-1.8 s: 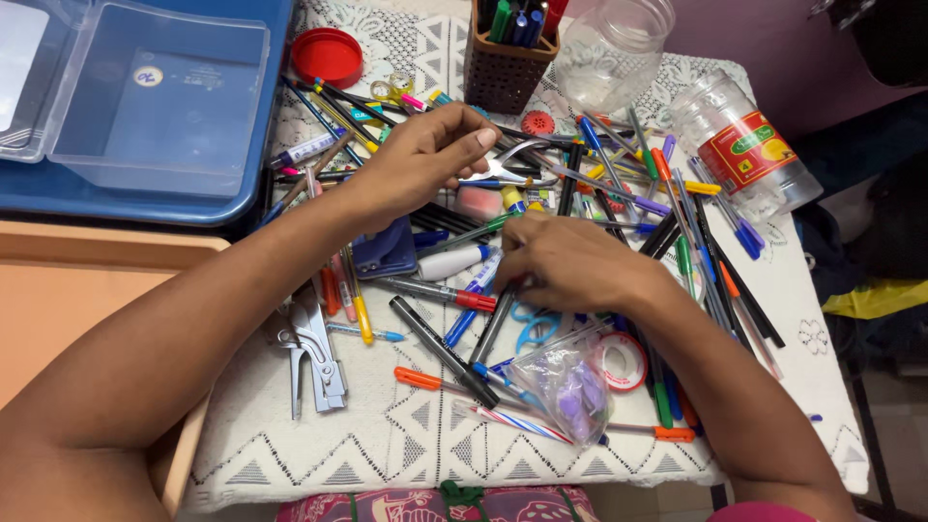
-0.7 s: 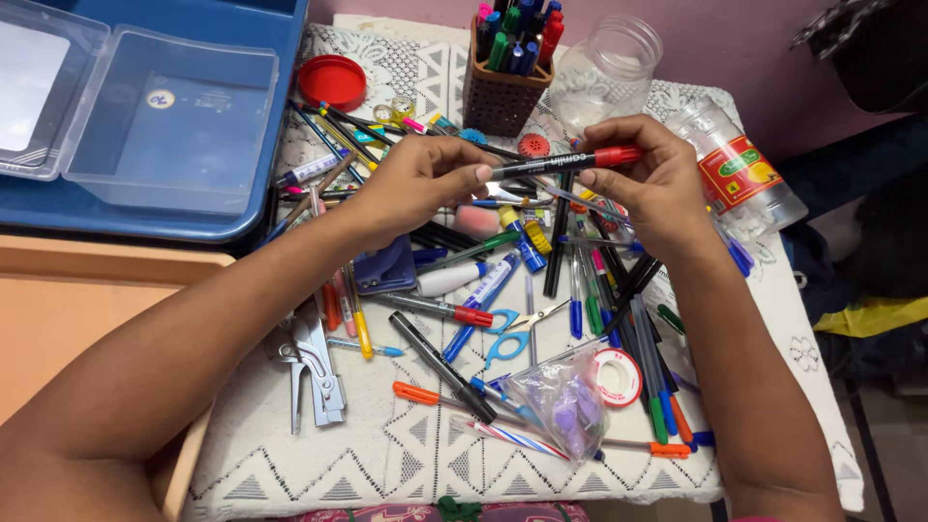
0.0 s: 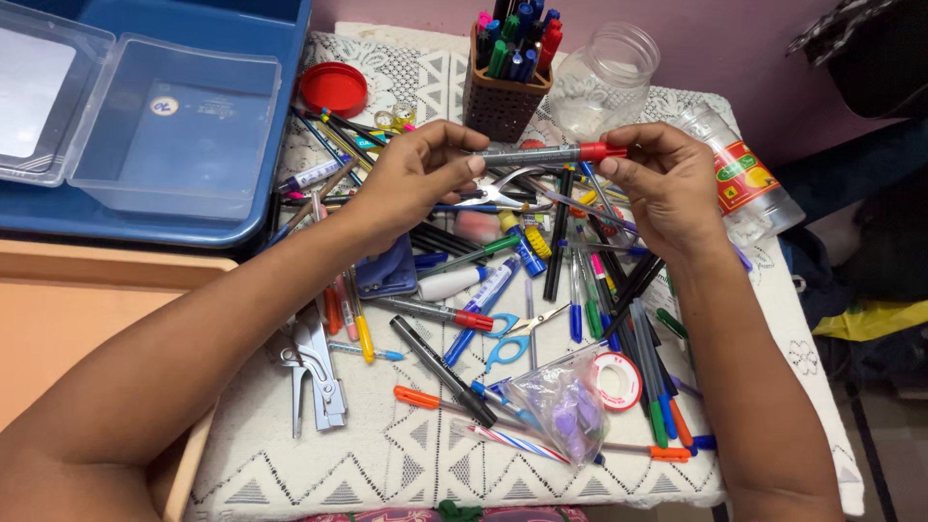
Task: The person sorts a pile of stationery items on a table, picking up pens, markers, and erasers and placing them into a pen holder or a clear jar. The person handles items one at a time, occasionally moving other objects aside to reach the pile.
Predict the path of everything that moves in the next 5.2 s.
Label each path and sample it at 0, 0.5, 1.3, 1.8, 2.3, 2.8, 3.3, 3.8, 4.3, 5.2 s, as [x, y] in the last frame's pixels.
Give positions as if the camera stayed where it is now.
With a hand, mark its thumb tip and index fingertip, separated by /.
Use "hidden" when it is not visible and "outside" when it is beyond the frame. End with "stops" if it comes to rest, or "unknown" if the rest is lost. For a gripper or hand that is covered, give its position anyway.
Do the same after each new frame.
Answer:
grey marker with red cap: [548, 155] [543, 159] [622, 63] hidden hidden hidden hidden hidden hidden hidden
black marker: [442, 371] [442, 371] [442, 371] [442, 371] [442, 371] [442, 371] [442, 371] [442, 371] [442, 371] [427, 322]
plastic bag of purple items: [560, 406] [560, 406] [560, 406] [560, 406] [560, 406] [560, 406] [560, 406] [560, 406] [560, 406] [553, 384]
left hand: [475, 169]/[481, 149] [473, 180]/[474, 157] [481, 216]/[491, 191] [482, 217]/[490, 196] [481, 218]/[489, 196] [485, 215]/[490, 196] [487, 209]/[492, 189] [487, 208]/[494, 186] [487, 206]/[495, 181] [487, 203]/[494, 177]
right hand: [607, 165]/[615, 138] [603, 160]/[610, 138] [683, 43]/[718, 24] unknown

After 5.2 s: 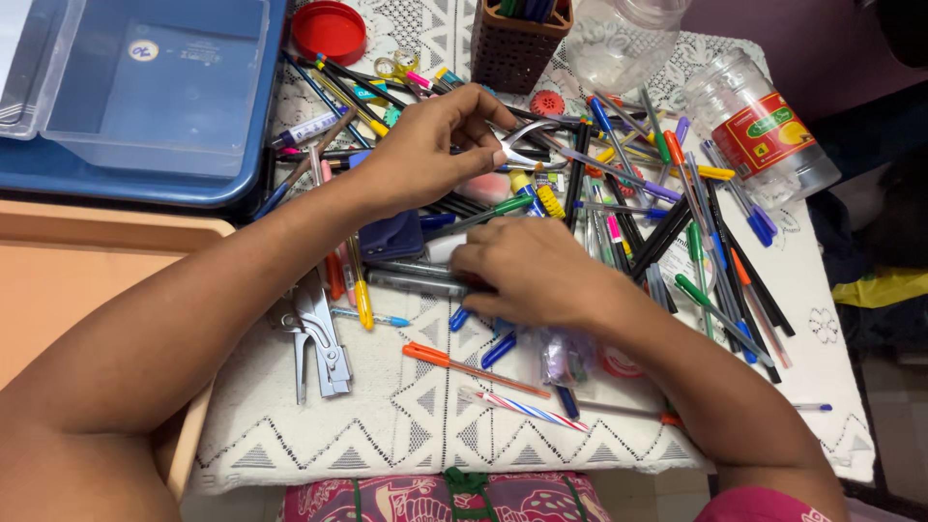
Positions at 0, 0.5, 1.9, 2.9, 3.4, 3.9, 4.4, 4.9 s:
black marker: [432, 286] [565, 152] [553, 96] outside outside outside outside outside
left hand: [499, 157]/[507, 127] [515, 155]/[513, 169] [491, 155]/[491, 104] [497, 161]/[493, 85] [496, 161]/[492, 87] [496, 158]/[491, 87] [495, 159]/[491, 90] [495, 131]/[489, 81]
right hand: [472, 306]/[474, 273] [587, 134]/[590, 104] [623, 73]/[631, 43] outside outside outside outside outside

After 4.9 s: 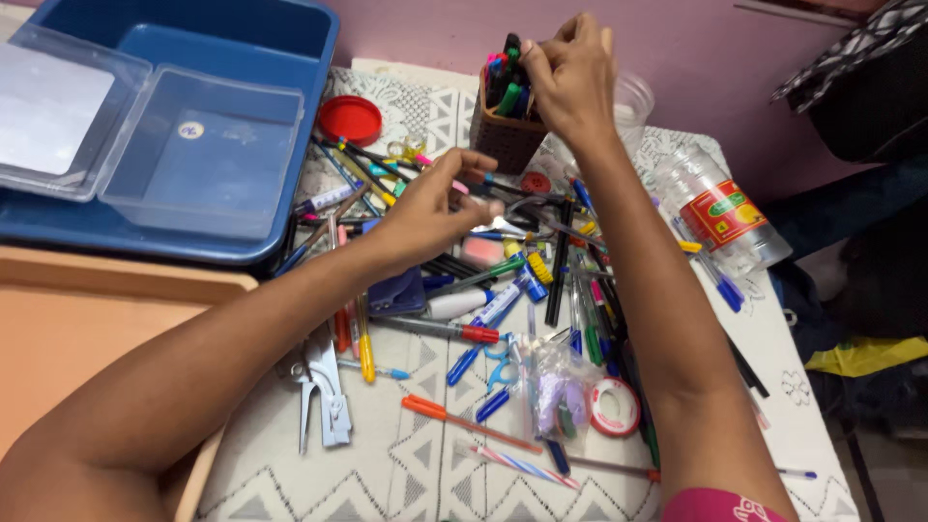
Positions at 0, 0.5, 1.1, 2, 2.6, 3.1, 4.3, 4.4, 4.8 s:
grey marker with red cap: [436, 329] [436, 329] [468, 302] [511, 164] [607, 92] [597, 88] hidden hidden hidden
left hand: [497, 206]/[492, 166] [483, 165]/[491, 164] [485, 171]/[494, 173] [481, 192]/[474, 167] [489, 214]/[483, 165] [488, 215]/[486, 166] [487, 182]/[485, 161] stops
right hand: [528, 43]/[537, 58] [532, 267]/[521, 241] [513, 306]/[512, 284] [572, 133]/[568, 118] [662, 74]/[690, 69] [637, 58]/[660, 53] [541, 121]/[548, 106] [528, 181]/[533, 166] [471, 429]/[483, 385]

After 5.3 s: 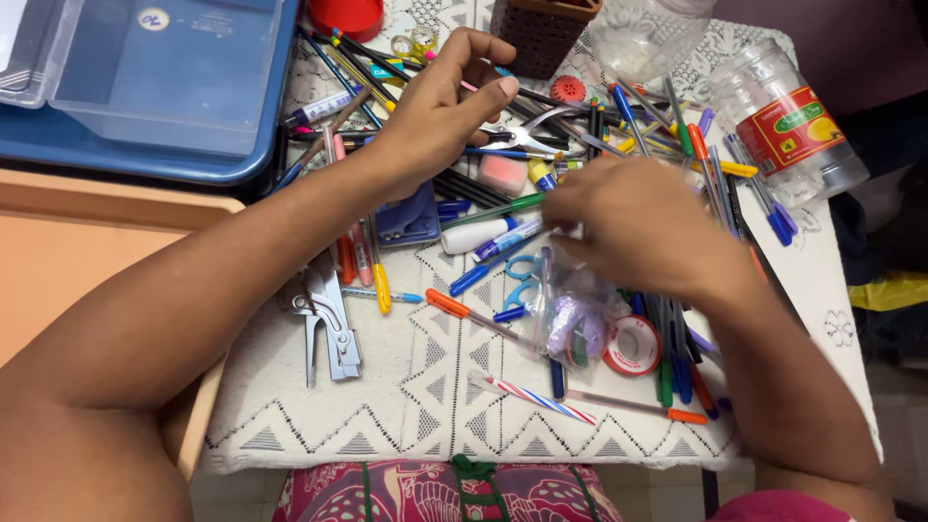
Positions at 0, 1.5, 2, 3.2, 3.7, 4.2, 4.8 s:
clear jar with red label: [784, 125] [784, 125] [784, 125] [784, 125] [784, 125] [784, 125] [799, 109]
black pencil: hidden [670, 229] [670, 229] [675, 223] [695, 224] [724, 190] [724, 190]
right hand: [568, 234]/[566, 219] [760, 272]/[767, 236] [766, 232]/[755, 210] [726, 223]/[705, 198] [702, 238]/[694, 208] [825, 177]/[843, 140] [769, 118]/[846, 49]

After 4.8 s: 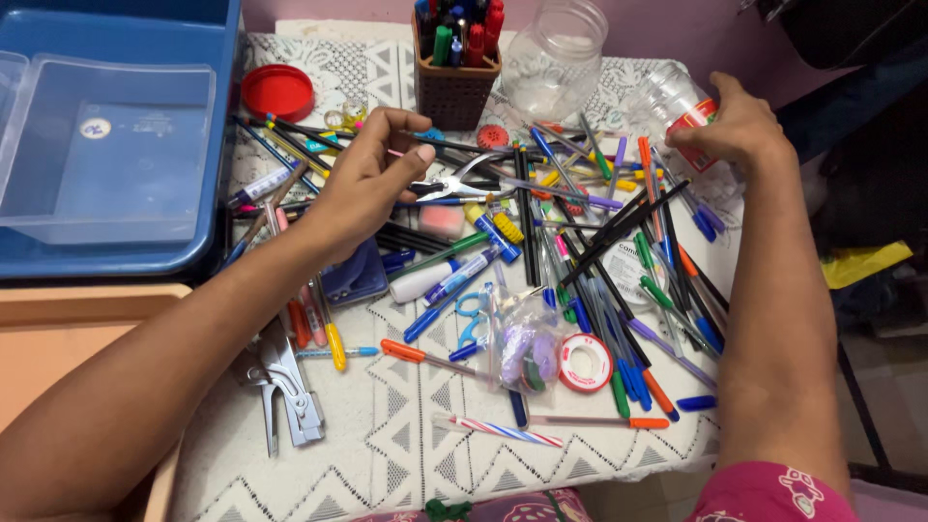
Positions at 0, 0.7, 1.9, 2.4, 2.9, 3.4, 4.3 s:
clear jar with red label: [690, 130] [697, 53] [625, 84] stops
blue hole punch: [354, 274] [354, 274] [354, 274] [354, 274] [349, 225] [324, 164] [300, 303]
left hand: [429, 155]/[427, 129] [428, 155]/[427, 130] [418, 135]/[415, 112] [303, 213]/[366, 169] [326, 214]/[353, 188] [308, 152]/[295, 129] [288, 278]/[331, 264]
right hand: [677, 138]/[728, 71] [677, 58]/[727, 18] [617, 107]/[632, 84] [434, 225]/[440, 193] [449, 215]/[449, 179] [437, 194]/[429, 156] [382, 219]/[374, 200]

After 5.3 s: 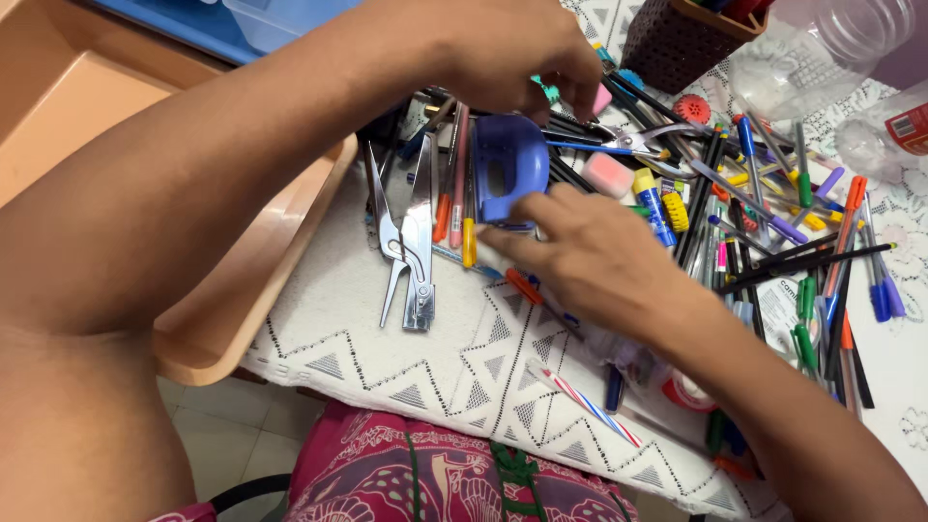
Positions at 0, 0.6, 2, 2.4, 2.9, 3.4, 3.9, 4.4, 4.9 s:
pink pen: [460, 174] [454, 188] [466, 174] [547, 148] [541, 152] [491, 191] [481, 203] [505, 243] [505, 243]
clear pen with yellow cap: [470, 200] [501, 206] [515, 213] [515, 213] [515, 213] [515, 213] [515, 213] hidden hidden
left hand: [536, 119]/[581, 103] [438, 129]/[461, 98] [444, 59]/[472, 59] [459, 42]/[469, 52] [458, 44]/[469, 50] [466, 40]/[472, 47] [453, 46]/[474, 36] [459, 52]/[474, 43] [466, 50]/[475, 41]
right hand: [527, 258]/[482, 232] [537, 259]/[524, 244] [506, 235]/[526, 235] [615, 220]/[604, 228] [612, 224]/[603, 228] [547, 244]/[558, 245] [539, 245]/[544, 232] [439, 157]/[404, 133] [415, 157]/[394, 155]

